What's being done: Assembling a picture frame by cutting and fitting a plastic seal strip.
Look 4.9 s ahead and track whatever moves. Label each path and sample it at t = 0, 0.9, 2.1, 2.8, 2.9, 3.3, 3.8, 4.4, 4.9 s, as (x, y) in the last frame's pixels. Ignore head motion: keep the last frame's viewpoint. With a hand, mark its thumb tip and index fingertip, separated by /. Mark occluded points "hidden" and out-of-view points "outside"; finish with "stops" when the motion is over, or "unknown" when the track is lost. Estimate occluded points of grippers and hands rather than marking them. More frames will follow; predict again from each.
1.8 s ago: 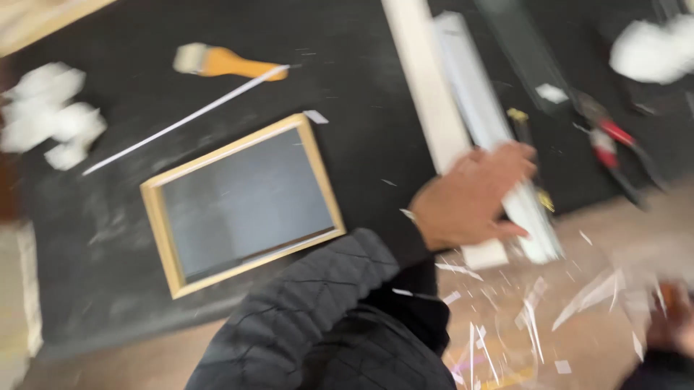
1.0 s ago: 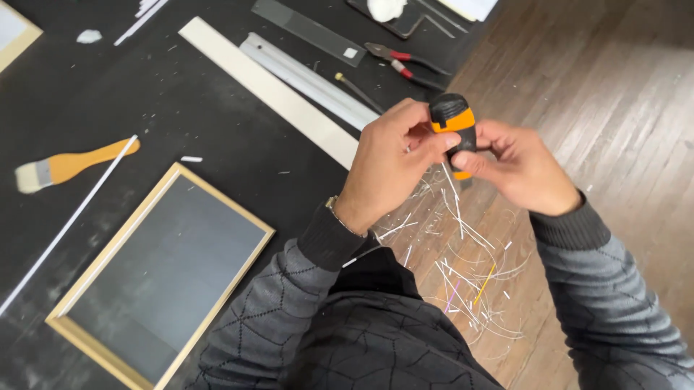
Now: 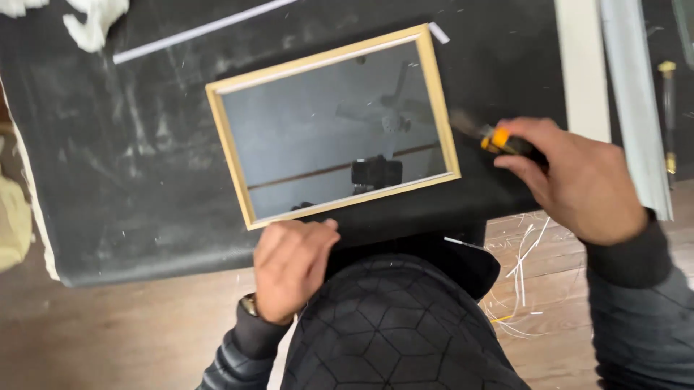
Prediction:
orange and black utility knife: (514, 145) (414, 173) (560, 147) (469, 223) (466, 222) (487, 219) (449, 254) (465, 260) (438, 252)
thin white plastic seal strip: (352, 197) (352, 197) (372, 177) (346, 260) (335, 257) (343, 254) (302, 295) (292, 279) (295, 278)
left hand: (336, 233)/(336, 229) (341, 194)/(339, 181) (329, 196)/(323, 184) (391, 262)/(387, 242) (380, 261)/(369, 254) (193, 319)/(195, 321) (329, 323)/(305, 294) (307, 292)/(300, 277) (306, 308)/(273, 270)
right hand: (499, 164)/(509, 126) (426, 191)/(409, 162) (519, 158)/(526, 138) (426, 223)/(439, 230) (423, 223)/(436, 232) (449, 210)/(460, 223) (404, 257)/(409, 255) (408, 265)/(417, 263) (387, 263)/(396, 259)

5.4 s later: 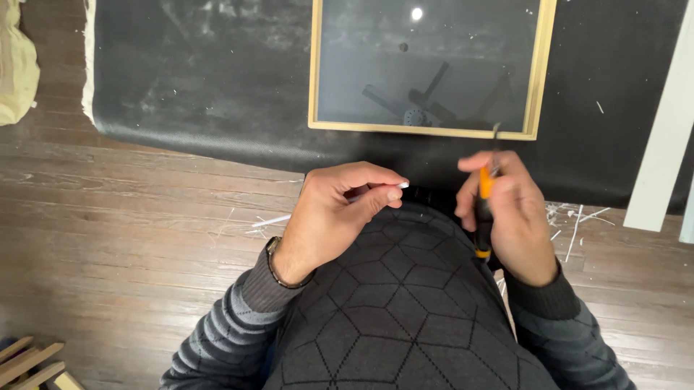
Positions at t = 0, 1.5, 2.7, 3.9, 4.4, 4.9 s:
orange and black utility knife: (485, 195) (422, 195) (457, 225) hidden hidden (657, 319)
thin white plastic seal strip: (331, 204) (338, 200) (338, 208) hidden hidden (221, 182)
left hand: (392, 194)/(402, 182) (394, 192)/(396, 182) (409, 212)/(412, 167) unknown
right hand: (501, 179)/(471, 165) (420, 198)/(427, 198) (421, 192)/(414, 196) unknown

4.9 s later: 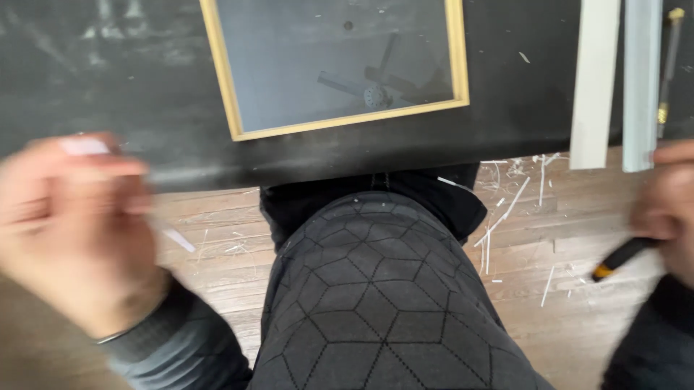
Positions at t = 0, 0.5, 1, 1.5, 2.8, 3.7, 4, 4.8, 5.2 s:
orange and black utility knife: (627, 252) (442, 187) (473, 176) (453, 176) (394, 209) (395, 213) (396, 213) (399, 210) (398, 208)
thin white plastic seal strip: (139, 200) (270, 210) (325, 186) (300, 185) (261, 191) stops
left hand: (99, 160)/(112, 166) (371, 196)/(370, 166) (85, 244)/(88, 240) (193, 203)/(182, 200) (364, 211)/(365, 192) (369, 217)/(371, 198) (370, 216)/(369, 201) (373, 214)/(373, 201) (376, 213)/(373, 197)
right hand: (631, 179)/(622, 180) (395, 176)/(403, 181) (439, 156)/(440, 166) (408, 163)/(414, 168) (375, 200)/(380, 185) (377, 203)/(383, 188) stops

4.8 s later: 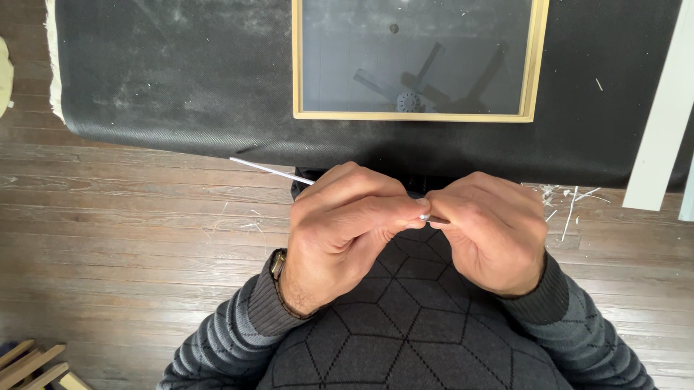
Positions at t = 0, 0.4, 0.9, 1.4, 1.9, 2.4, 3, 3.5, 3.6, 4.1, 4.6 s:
orange and black utility knife: (440, 220) (439, 218) (438, 212) (464, 204) (449, 202) (447, 202) (445, 205) (445, 207) (443, 208) (440, 209) (428, 205)
thin white plastic seal strip: (314, 183) (315, 183) (310, 187) (393, 174) (392, 171) (391, 170) (390, 173) (390, 175) (391, 178) (389, 179) (263, 163)
left hand: (417, 220)/(421, 207) (420, 219)/(422, 203) (417, 213)/(418, 196) (389, 181)/(393, 174) (384, 180)/(390, 176) (383, 180)/(389, 176) (383, 181)/(385, 179) (384, 185)/(385, 180) (384, 185)/(386, 180) (384, 187)/(385, 182) (198, 113)/(198, 116)
right hand: (413, 209)/(431, 197) (413, 209)/(430, 196) (423, 204)/(430, 199) (454, 216)/(447, 185) (448, 213)/(441, 167) (451, 221)/(440, 169) (449, 224)/(437, 172) (450, 224)/(436, 174) (448, 223)/(436, 174) (442, 221)/(434, 178) (403, 216)/(397, 195)

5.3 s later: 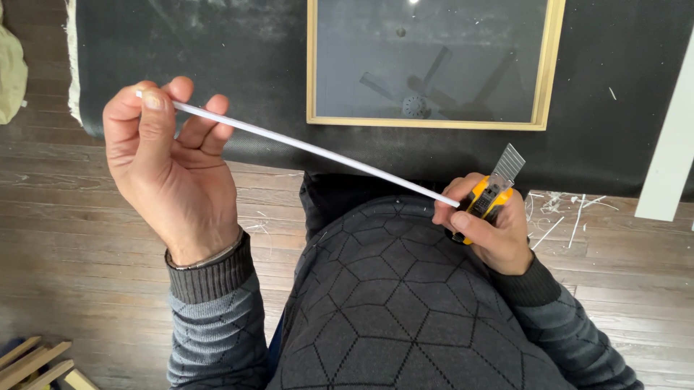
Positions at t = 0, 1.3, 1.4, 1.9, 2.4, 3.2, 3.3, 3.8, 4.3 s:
orange and black utility knife: (487, 199) (488, 178) (486, 181) (452, 233) (448, 240) (445, 237) (446, 237) (476, 247) (463, 208)
thin white plastic seal strip: (304, 146) (301, 195) (305, 191) (317, 177) (319, 181) (319, 185) (319, 185) (336, 230) (401, 177)
left hand: (145, 96)/(155, 99) (405, 209)/(420, 180) (405, 204)/(414, 183) (411, 229)/(421, 214) (415, 236)/(427, 221) (420, 238)/(427, 222) (421, 238)/(428, 221) (424, 234)/(425, 217) (396, 185)/(403, 173)
right hand: (456, 216)/(449, 204) (460, 185)/(463, 146) (471, 180)/(469, 140) (434, 220)/(441, 210) (425, 224)/(438, 211) (421, 228)/(439, 218) (421, 228)/(442, 219) (493, 222)/(465, 217) (442, 212)/(450, 176)

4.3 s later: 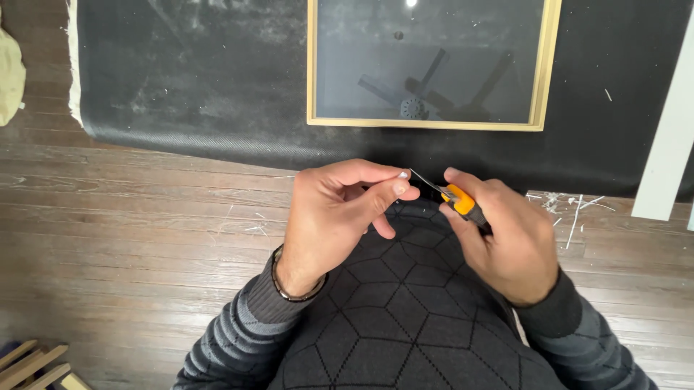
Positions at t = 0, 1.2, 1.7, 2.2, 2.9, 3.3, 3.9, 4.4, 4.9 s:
orange and black utility knife: (465, 206) (457, 204) (453, 208) (451, 211) (503, 237) (625, 123) (624, 117) stops
thin white plastic seal strip: (402, 175) (399, 170) (396, 175) (395, 182) (400, 194) (298, 180) (394, 133) (430, 121) (409, 116)
left hand: (397, 183)/(405, 171) (394, 176)/(402, 169) (390, 182)/(399, 173) (387, 187)/(396, 177) (396, 197)/(406, 181) (195, 103)/(190, 108) (270, 79)/(275, 81) (255, 83)/(253, 90) (329, 130)/(318, 104)
right hand: (443, 211)/(451, 174) (456, 219)/(447, 167) (447, 219)/(439, 169) (443, 219)/(436, 173) (497, 226)/(510, 200) (604, 145)/(650, 111) (493, 180)/(491, 159) (530, 119)/(529, 112) (506, 119)/(499, 108)

